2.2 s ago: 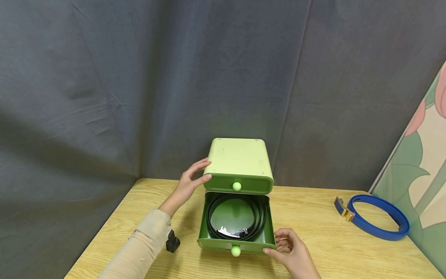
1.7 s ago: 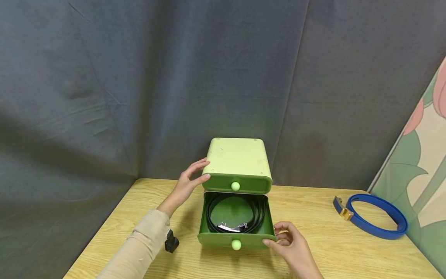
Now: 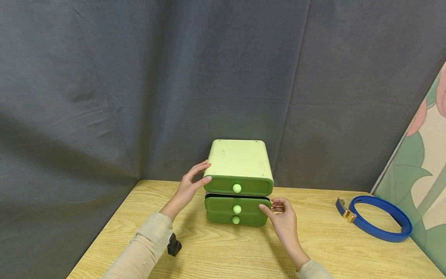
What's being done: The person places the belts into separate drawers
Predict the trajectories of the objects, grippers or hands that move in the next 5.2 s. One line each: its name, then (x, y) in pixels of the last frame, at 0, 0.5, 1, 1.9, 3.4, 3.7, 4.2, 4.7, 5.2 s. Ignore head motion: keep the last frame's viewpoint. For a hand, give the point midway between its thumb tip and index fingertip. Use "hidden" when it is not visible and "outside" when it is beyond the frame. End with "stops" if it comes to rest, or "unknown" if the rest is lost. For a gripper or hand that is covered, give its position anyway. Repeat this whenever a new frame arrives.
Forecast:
left hand: (215, 171) (216, 172) (216, 171) (216, 171) (215, 170) (216, 171) (216, 171) (217, 175) (214, 185)
right hand: (271, 203) (270, 202) (270, 200) (263, 215) (240, 219) stops

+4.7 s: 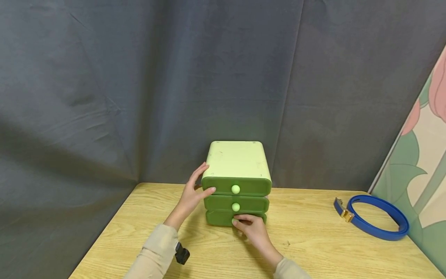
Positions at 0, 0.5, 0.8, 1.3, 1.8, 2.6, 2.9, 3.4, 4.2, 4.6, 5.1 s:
green drawer with knob: (236, 219) (236, 219) (236, 219) (236, 219) (235, 221) (236, 227) (236, 232) (237, 242) stops
left hand: (215, 176) (213, 186) (211, 195) stops
right hand: (238, 220) (238, 221) (238, 221) (239, 222) (238, 224) (239, 236) (241, 244) (243, 264) (268, 259) (300, 242) (340, 222)

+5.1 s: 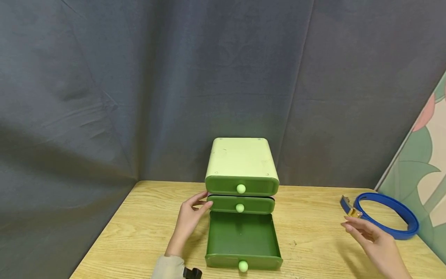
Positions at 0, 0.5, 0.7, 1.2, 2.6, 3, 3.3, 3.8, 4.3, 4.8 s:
blue belt with gold buckle: (381, 215) (381, 215) (381, 215) (382, 216) (383, 214) (378, 209) (370, 215) (353, 223) (329, 231) (303, 237)
right hand: (349, 223) (366, 205) (363, 201) (360, 204) (364, 209) (361, 208) (358, 221) (348, 236) (327, 245) (304, 253)

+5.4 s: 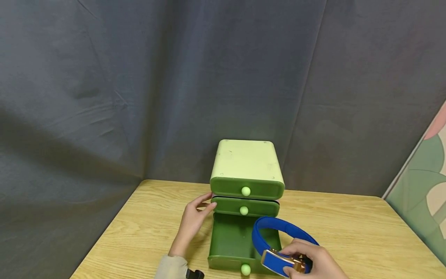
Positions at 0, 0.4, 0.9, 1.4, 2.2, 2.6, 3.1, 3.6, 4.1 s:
blue belt with gold buckle: (285, 246) (274, 247) (259, 246) (249, 240) (244, 234) stops
right hand: (286, 261) (276, 262) (261, 262) (252, 254) (246, 248) (247, 246) (248, 253) (252, 243) (270, 252)

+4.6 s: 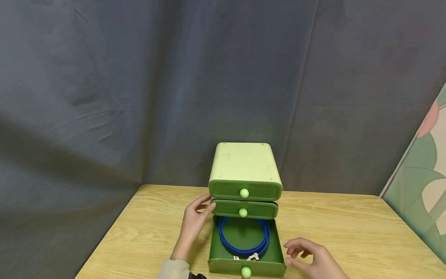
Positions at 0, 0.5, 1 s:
right hand: (289, 253) (286, 265) (283, 259)

